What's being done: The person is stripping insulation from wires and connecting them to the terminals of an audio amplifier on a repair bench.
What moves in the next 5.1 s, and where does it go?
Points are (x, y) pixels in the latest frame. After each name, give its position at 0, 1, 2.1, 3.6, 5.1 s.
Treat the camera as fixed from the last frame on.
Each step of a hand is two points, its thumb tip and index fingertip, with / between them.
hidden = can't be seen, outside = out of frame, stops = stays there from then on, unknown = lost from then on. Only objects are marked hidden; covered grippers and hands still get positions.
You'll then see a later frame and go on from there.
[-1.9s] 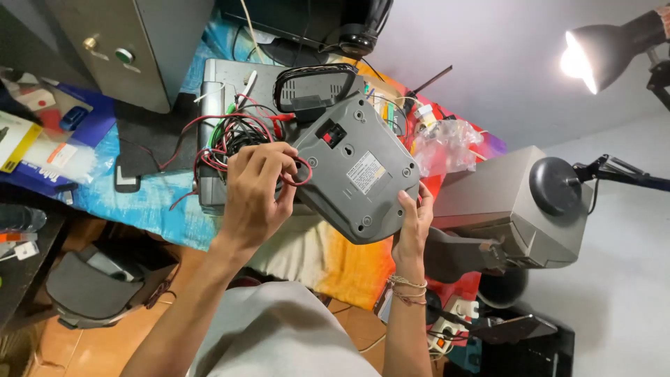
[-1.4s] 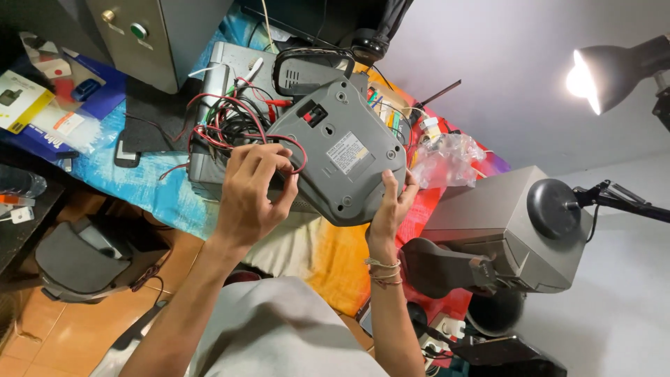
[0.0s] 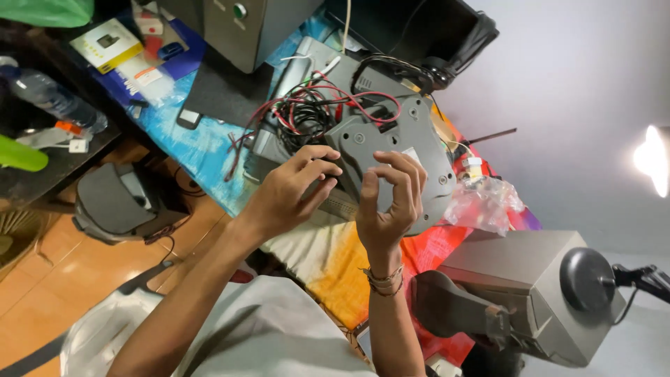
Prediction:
dark grey foam sheet: (225, 92) (225, 92) (225, 92) (203, 105) (200, 106)
blue toy car: (170, 50) (170, 50) (170, 50) (135, 6) outside
left hand: (335, 179)/(338, 175) (143, 105)/(148, 102) (168, 113)/(173, 104) (147, 37)/(155, 17) (153, 51)/(144, 23)
right hand: (370, 173)/(368, 169) (174, 99)/(178, 97) (178, 83)/(166, 68) (214, 113)/(247, 125) (213, 116)/(227, 113)

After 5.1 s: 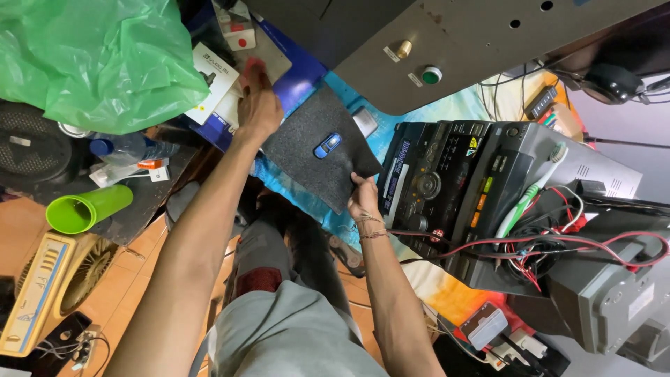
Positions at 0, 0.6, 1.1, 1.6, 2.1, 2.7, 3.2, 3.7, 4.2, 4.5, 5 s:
dark grey foam sheet: (321, 149) (326, 161) (331, 159) (334, 162) (337, 164) (332, 157) (305, 111) (291, 85) (277, 70) (285, 70) (295, 64)
small red card: (253, 69) (278, 67) (275, 74) (272, 80) (316, 110) hidden hidden (304, 121) stops
small packet with red dot: (237, 27) (237, 27) (237, 27) (237, 27) (237, 27) (237, 27) (237, 27) (237, 27) (242, 26) (246, 25) (270, 63)
left hand: (277, 103)/(260, 65) (286, 99)/(279, 76) (282, 93)/(281, 83) (269, 98)/(271, 94) (302, 118)/(306, 115) (321, 145)/(301, 118) (276, 89)/(268, 73) (259, 64)/(264, 37) (235, 22)/outside (263, 61)/(244, 35) (253, 83)/(235, 50)
right hand: (352, 175)/(360, 161) (355, 187)/(364, 180) (357, 184)/(367, 175) (359, 187)/(367, 180) (361, 190)/(367, 185) (357, 182)/(366, 174) (343, 130)/(356, 117) (334, 105)/(343, 101) (334, 97)/(343, 94) (326, 89)/(335, 86) (310, 86)/(335, 73)

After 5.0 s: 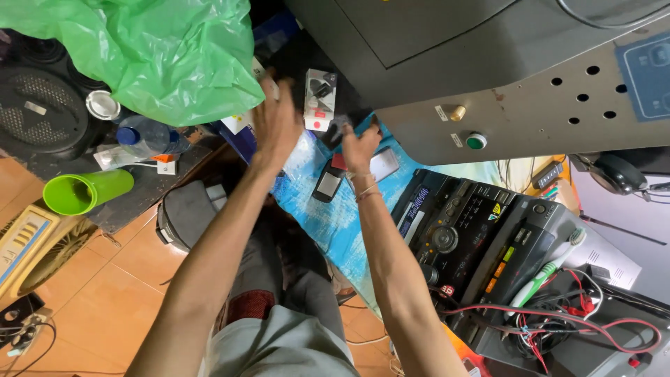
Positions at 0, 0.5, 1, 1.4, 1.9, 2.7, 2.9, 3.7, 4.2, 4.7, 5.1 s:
white and yellow product box: (245, 105) (260, 89) (298, 71) (300, 67) (300, 67) (300, 67) (300, 67) hidden hidden hidden hidden
bag of white cable ties: (301, 153) (301, 153) (301, 153) (301, 153) (270, 131) (293, 142) (317, 137) (332, 113) (330, 109) (293, 96) (293, 96)
bag of black cable ties: hidden hidden hidden hidden (244, 79) (254, 91) (254, 87) (296, 85) (295, 83) (261, 76) (257, 72)
left hand: (298, 114)/(290, 82) (267, 118)/(250, 94) (300, 97)/(285, 68) (292, 83)/(280, 77) (255, 119)/(234, 85) (250, 100)/(236, 84) (258, 117)/(242, 99) (259, 73)/(245, 42) (268, 74)/(271, 71) (225, 79)/(227, 69) (243, 84)/(222, 74)
right hand: (346, 125)/(371, 117) (312, 136)/(318, 104) (314, 135)/(332, 100) (319, 141)/(332, 126) (280, 154)/(296, 130) (313, 169)/(316, 155) (327, 167)/(331, 154) (355, 127)/(353, 125) (345, 132)/(356, 131) (303, 134)/(317, 131) (317, 137)/(328, 132)

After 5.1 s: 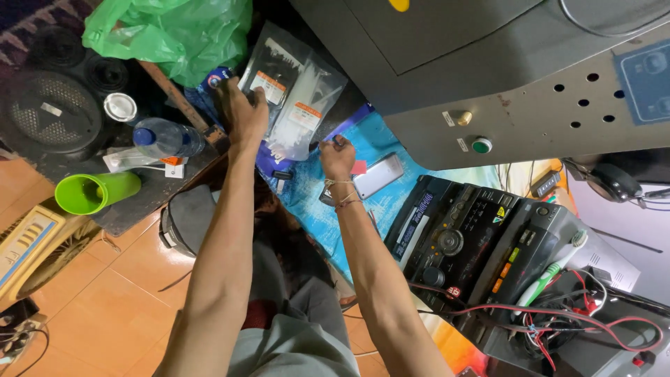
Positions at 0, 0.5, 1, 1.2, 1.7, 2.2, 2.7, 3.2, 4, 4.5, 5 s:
bag of black cable ties: (270, 80) (256, 74) stops
small black T-shaped part: (283, 177) (292, 171) (302, 166) (325, 162) (368, 180) (403, 190) (501, 209) outside hidden hidden hidden
left hand: (258, 90)/(238, 81) (277, 135)/(277, 113) (290, 144)/(284, 121) (297, 154)/(300, 142) (344, 186)/(347, 176) (386, 198)/(387, 206) (451, 216)/(444, 219) outside unknown
right hand: (324, 143)/(335, 139) (301, 159)/(304, 152) (302, 167)/(309, 163) (324, 162)/(331, 162) (373, 180)/(368, 175) (412, 198)/(405, 191) (469, 213)/(472, 198) outside unknown

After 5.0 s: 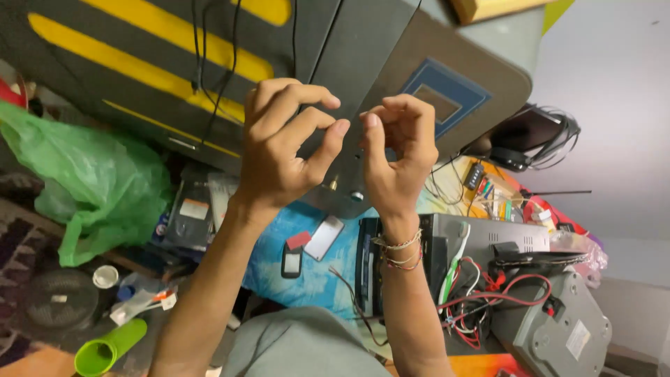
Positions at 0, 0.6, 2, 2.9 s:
small red card: (298, 240) (298, 240) (295, 250) (261, 226)
black phone with white label: (292, 262) (292, 261) (261, 248) (263, 242)
silver-white smartphone: (323, 238) (323, 238) (302, 259) (289, 255)
left hand: (349, 121)/(331, 138) (296, 278)/(287, 261) (285, 259)/(286, 254) (262, 249)/(255, 237)
right hand: (374, 116)/(387, 101) (312, 283)/(308, 272) (292, 314)/(290, 282) (281, 285)/(279, 261)

